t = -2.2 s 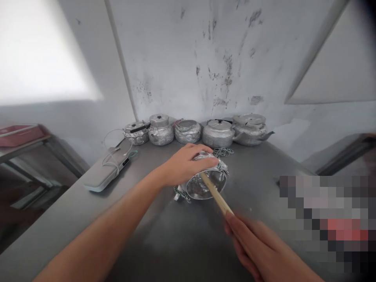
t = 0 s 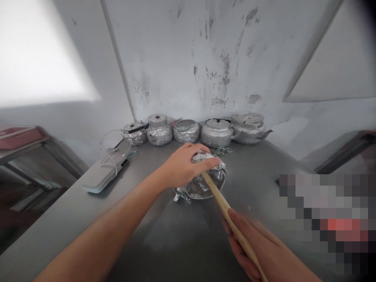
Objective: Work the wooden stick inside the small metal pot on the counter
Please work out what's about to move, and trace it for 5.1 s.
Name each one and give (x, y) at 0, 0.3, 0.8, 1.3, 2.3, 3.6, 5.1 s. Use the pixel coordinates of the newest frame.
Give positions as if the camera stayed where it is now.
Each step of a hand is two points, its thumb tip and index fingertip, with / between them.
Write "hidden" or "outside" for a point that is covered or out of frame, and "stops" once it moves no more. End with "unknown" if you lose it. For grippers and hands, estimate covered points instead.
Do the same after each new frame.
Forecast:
right hand: (225, 211)/(221, 237) (226, 213)/(220, 237) (223, 212)/(220, 239) (226, 213)/(222, 239) (225, 210)/(221, 235) (224, 213)/(221, 236) (224, 212)/(216, 232)

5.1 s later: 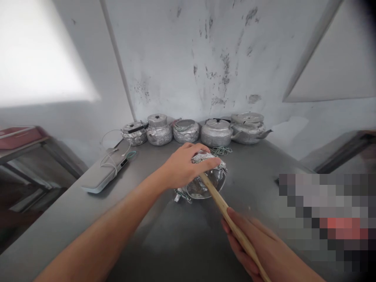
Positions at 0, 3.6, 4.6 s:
wooden stick: (226, 211) (219, 216) (216, 217)
small dented metal pot: (204, 175) (186, 186) (192, 184)
left hand: (222, 160)/(215, 155) (195, 168)/(204, 172) (215, 163)/(215, 162)
right hand: (224, 212)/(216, 232) (230, 231)/(229, 245) (211, 209)/(211, 234)

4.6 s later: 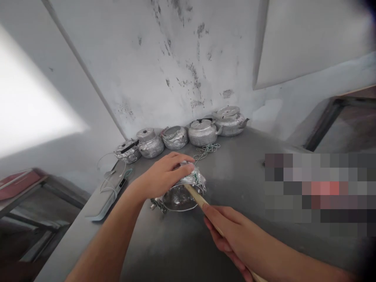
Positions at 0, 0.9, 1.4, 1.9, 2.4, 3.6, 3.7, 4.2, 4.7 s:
wooden stick: (210, 213) (206, 214) (207, 209) (202, 214) (204, 210) (208, 208) (205, 210) stops
left hand: (194, 164)/(198, 163) (198, 165)/(192, 161) (198, 167)/(192, 159) (193, 170)/(184, 151) (194, 174)/(182, 150) (197, 167)/(190, 158) stops
right hand: (206, 206)/(208, 230) (206, 207)/(209, 237) (202, 204)/(206, 234) (196, 212)/(205, 234) (207, 206)/(206, 235) (208, 204)/(208, 232) (205, 205)/(207, 233) (209, 204)/(209, 232) (208, 204)/(207, 232)

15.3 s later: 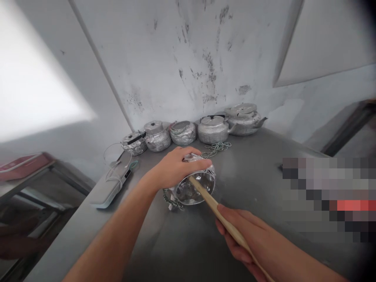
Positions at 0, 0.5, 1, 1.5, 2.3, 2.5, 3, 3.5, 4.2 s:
left hand: (212, 161)/(203, 155) (212, 161)/(203, 155) (212, 161)/(203, 155) (212, 160)/(203, 155) (212, 160)/(203, 155) (212, 160)/(204, 155) (211, 160)/(203, 155) (211, 160)/(203, 155) (222, 164)/(202, 146)
right hand: (215, 206)/(217, 234) (219, 207)/(218, 235) (221, 205)/(222, 234) (222, 206)/(222, 234) (220, 204)/(220, 232) (219, 204)/(218, 233) (219, 202)/(218, 232) (218, 205)/(220, 235) (220, 212)/(219, 229)

